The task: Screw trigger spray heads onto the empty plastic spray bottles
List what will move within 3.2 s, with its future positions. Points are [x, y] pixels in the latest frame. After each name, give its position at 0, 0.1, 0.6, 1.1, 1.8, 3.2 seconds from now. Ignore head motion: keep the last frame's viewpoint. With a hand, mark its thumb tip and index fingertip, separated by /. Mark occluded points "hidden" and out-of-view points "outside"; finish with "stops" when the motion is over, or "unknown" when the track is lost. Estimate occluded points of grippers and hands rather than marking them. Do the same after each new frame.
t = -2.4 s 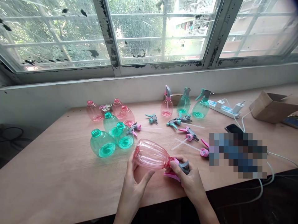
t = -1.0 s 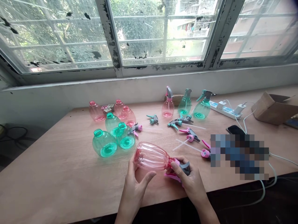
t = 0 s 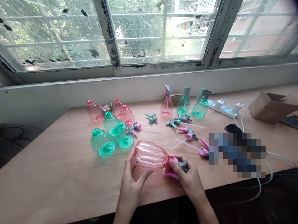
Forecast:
translucent pink plastic bottle: [150, 155] [151, 155] [149, 157] [147, 158] [150, 154] [150, 172]
pink and grey trigger spray head: [178, 167] [178, 167] [176, 170] [175, 170] [178, 168] [182, 177]
left hand: [151, 166]/[136, 148] [150, 165]/[137, 148] [150, 168]/[135, 149] [149, 167]/[134, 150] [148, 165]/[134, 147] [135, 156]/[144, 152]
right hand: [170, 160]/[168, 162] [169, 161]/[168, 161] [167, 166]/[167, 165] [165, 164]/[165, 166] [169, 159]/[167, 165] [174, 190]/[172, 172]

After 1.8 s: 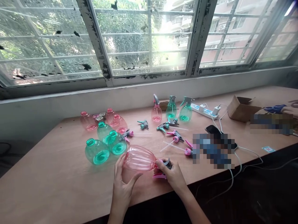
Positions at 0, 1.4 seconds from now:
translucent pink plastic bottle: [140, 159] [139, 174]
pink and grey trigger spray head: [163, 168] [165, 175]
left hand: [139, 169]/[126, 154] [126, 161]/[135, 157]
right hand: [156, 161]/[155, 167] [159, 186]/[158, 172]

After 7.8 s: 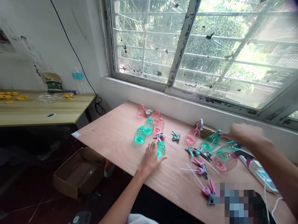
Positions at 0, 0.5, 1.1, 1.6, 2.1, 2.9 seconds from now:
translucent green plastic bottle: [160, 150] [152, 156] [149, 153] [150, 152] [153, 154] [157, 159]
teal and grey trigger spray head: [192, 152] [192, 152] [192, 152] [192, 152] [185, 154] [210, 161]
left hand: [164, 151]/[161, 142] [156, 163]/[149, 146] [153, 156]/[148, 143] [153, 153]/[148, 144] [155, 156]/[151, 145] [155, 158]/[154, 148]
right hand: [214, 125]/[234, 136] [178, 176]/[183, 166] [198, 180]/[208, 176] [189, 149]/[194, 145] [185, 150]/[187, 148] [207, 158]/[210, 158]

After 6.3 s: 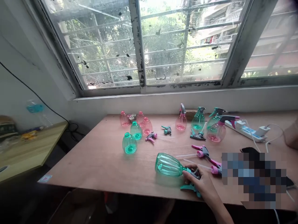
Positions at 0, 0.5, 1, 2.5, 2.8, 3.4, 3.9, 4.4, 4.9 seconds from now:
translucent green plastic bottle: [169, 166] [170, 162] [170, 161] [152, 159] [155, 157] [155, 158] [154, 159] stops
teal and grey trigger spray head: [192, 180] [191, 175] [192, 175] [172, 175] [175, 170] [175, 171] [173, 172] stops
right hand: [185, 170]/[186, 169] [184, 167]/[186, 165] [184, 168]/[189, 161] [163, 168]/[165, 167] [168, 164]/[169, 162] [168, 166]/[169, 165] [166, 167]/[167, 167] stops

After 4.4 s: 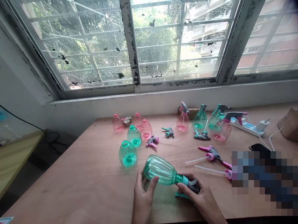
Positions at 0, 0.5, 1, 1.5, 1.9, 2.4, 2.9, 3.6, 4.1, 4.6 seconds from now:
left hand: [155, 173]/[149, 165] [158, 177]/[147, 168] [159, 178]/[147, 165] [166, 184]/[150, 163] [165, 183]/[150, 162] [166, 183]/[152, 164] [164, 181]/[151, 162] [162, 179]/[151, 163] stops

